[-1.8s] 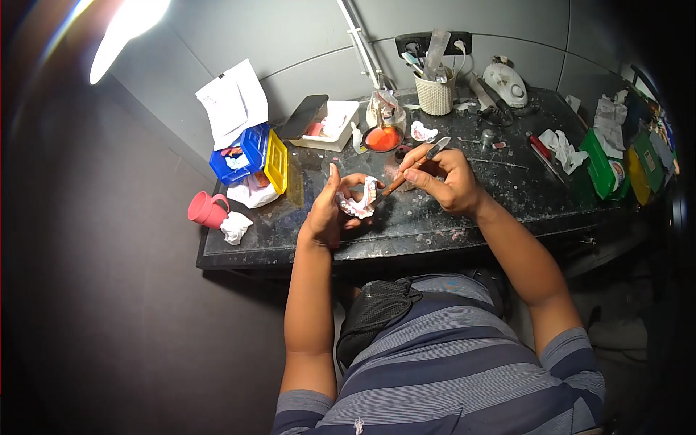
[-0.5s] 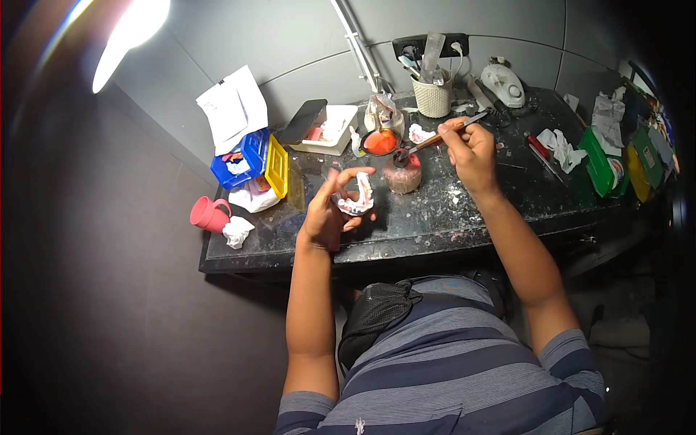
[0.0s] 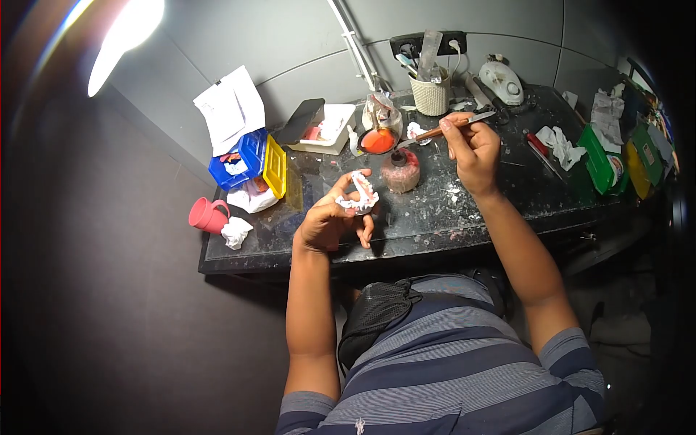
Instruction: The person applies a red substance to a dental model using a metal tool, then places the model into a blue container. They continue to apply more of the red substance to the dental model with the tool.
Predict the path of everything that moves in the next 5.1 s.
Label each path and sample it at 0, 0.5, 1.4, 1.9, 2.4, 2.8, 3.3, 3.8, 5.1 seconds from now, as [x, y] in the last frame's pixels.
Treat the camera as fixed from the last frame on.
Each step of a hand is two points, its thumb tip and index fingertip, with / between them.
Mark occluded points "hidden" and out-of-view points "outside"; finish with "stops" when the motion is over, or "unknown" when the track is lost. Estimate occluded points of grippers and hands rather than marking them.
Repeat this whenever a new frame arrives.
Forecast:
metal wax knife with wooden handle: [444, 129] [435, 131] [416, 160] [407, 168] [412, 162] [437, 131] [422, 158] [412, 167] [416, 167]
left hand: [350, 213]/[370, 172] [340, 197]/[370, 181] [341, 181]/[367, 184] [335, 175]/[365, 184] [331, 175]/[365, 190] [342, 178]/[370, 190] [339, 175]/[369, 190] [335, 178]/[363, 191] [337, 177]/[363, 195]
right hand: [445, 123]/[444, 124] [434, 132]/[431, 129] [411, 162]/[412, 159] [401, 171]/[401, 168] [410, 163]/[411, 163] [437, 131]/[436, 130] [416, 159]/[416, 159] [406, 172]/[407, 169] [410, 172]/[411, 169]

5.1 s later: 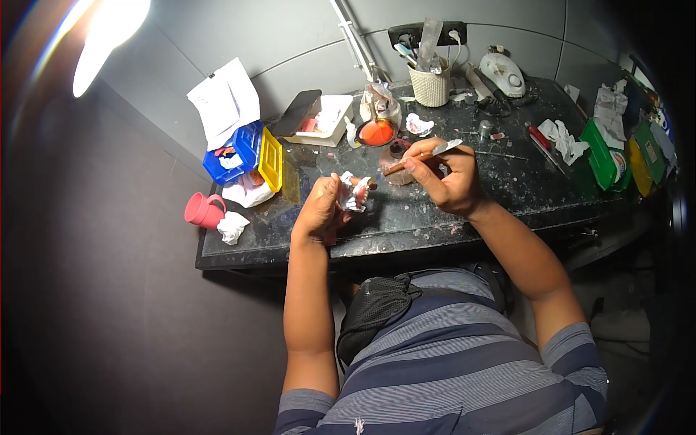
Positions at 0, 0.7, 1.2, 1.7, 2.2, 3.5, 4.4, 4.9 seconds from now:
white dental model with red wax: [353, 191] [358, 199] [359, 207] [359, 209] [361, 204] [359, 199] [352, 195] [363, 194]
metal wax knife with wooden handle: [415, 160] [441, 138] [444, 142] [444, 142] [428, 132] [418, 173] [450, 138] [439, 141]
left hand: [334, 170]/[361, 188] [334, 179]/[368, 193] [334, 199]/[378, 203] [337, 204]/[378, 205] [340, 189]/[374, 201] [341, 185]/[371, 198] [329, 169]/[359, 187] [347, 173]/[370, 191]
right hand: [410, 165]/[410, 162] [437, 136]/[435, 137] [448, 138]/[446, 132] [448, 139]/[446, 132] [427, 135]/[424, 126] [407, 177]/[410, 168] [439, 137]/[442, 143] [436, 137]/[438, 143]

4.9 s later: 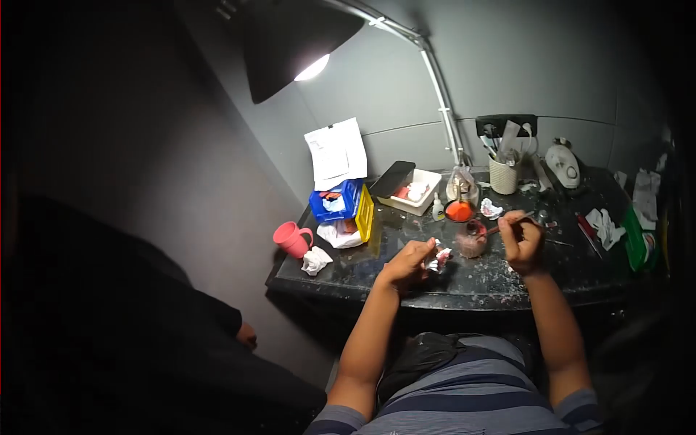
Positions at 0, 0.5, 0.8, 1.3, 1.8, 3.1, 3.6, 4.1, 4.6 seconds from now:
left hand: [432, 238]/[445, 257] [434, 239]/[445, 259] [434, 238]/[444, 260] [435, 232]/[438, 260] [438, 234]/[440, 252] [429, 235]/[442, 241] [428, 234]/[441, 241] [428, 234]/[439, 246] [428, 234]/[437, 247]

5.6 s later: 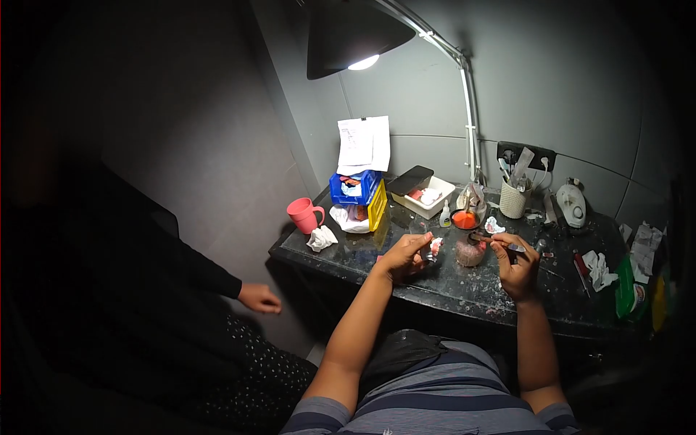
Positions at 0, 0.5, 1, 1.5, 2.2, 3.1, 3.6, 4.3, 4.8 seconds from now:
metal wax knife with wooden handle: [496, 241] [498, 243] [498, 243] [497, 244] [497, 246] [505, 253] [506, 244] [519, 215] [508, 227]
left hand: [429, 232]/[437, 247] [429, 233]/[437, 248] [428, 233]/[437, 249] [429, 234]/[436, 251] [430, 234]/[437, 250] [431, 244]/[439, 247] [433, 246]/[442, 248] [440, 247]/[442, 252] [433, 242]/[437, 255]
right hand: [496, 242]/[497, 239] [495, 243]/[496, 240] [494, 243]/[496, 239] [495, 243]/[496, 240] [494, 245]/[494, 241] [496, 252]/[501, 249] [502, 247]/[505, 244] [515, 215]/[519, 216] [504, 225]/[515, 227]

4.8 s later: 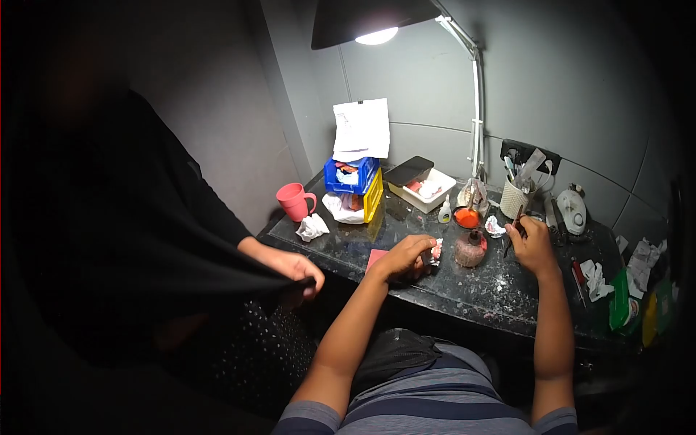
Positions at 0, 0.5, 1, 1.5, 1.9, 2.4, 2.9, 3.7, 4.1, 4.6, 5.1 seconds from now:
white dental model with red wax: [436, 251] [436, 251] [451, 254] [423, 248] [409, 236] [424, 246] stops
metal wax knife with wooden handle: [513, 229] [512, 233] [511, 235] [502, 229] [494, 224] [496, 233] [504, 230] [508, 231] [506, 232] [502, 237] [501, 242]
left hand: [434, 240]/[436, 253] [434, 239]/[436, 255] [451, 419]/[481, 384] [414, 230]/[431, 236] [398, 222]/[420, 227] [410, 229]/[431, 235] [422, 235]/[432, 237] stops
right hand: [509, 227]/[520, 231] [507, 232]/[518, 235] [507, 234]/[513, 231] [498, 244]/[499, 241] [494, 246]/[497, 237] [498, 238]/[499, 231] [504, 236]/[506, 232] [512, 238]/[506, 230] [511, 240]/[505, 232] [508, 246]/[501, 235] [506, 249]/[500, 240]

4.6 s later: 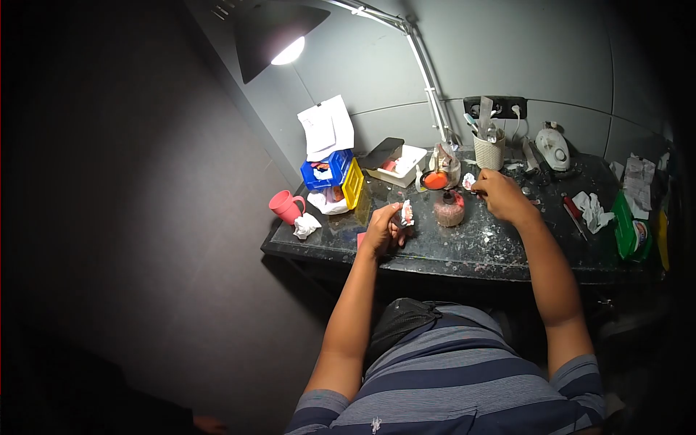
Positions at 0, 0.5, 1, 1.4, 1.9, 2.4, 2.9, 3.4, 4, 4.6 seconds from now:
metal wax knife with wooden handle: [475, 190] [475, 195] [459, 201] [442, 208] hidden hidden hidden hidden hidden [436, 205]
blue plastic bin with clipped papers: [327, 171] [327, 171] [327, 171] [327, 171] [327, 171] [327, 166] [305, 129] [307, 149] [325, 175] [323, 175]
left hand: [395, 204]/[409, 210] [395, 203]/[410, 210] [398, 203]/[408, 214] [404, 204]/[410, 216] [407, 204]/[411, 214] [410, 209]/[410, 215] [409, 208]/[409, 210] [410, 207]/[411, 211] [422, 224]/[416, 200] [406, 209]/[409, 211]
right hand: [484, 197]/[474, 188] [483, 200]/[474, 193] [486, 211]/[480, 210] [443, 204]/[444, 197] [309, 175]/[333, 165] [328, 155]/[336, 150] [311, 115]/[315, 116] [307, 135]/[311, 126] [329, 167]/[341, 163] [436, 184]/[445, 176]

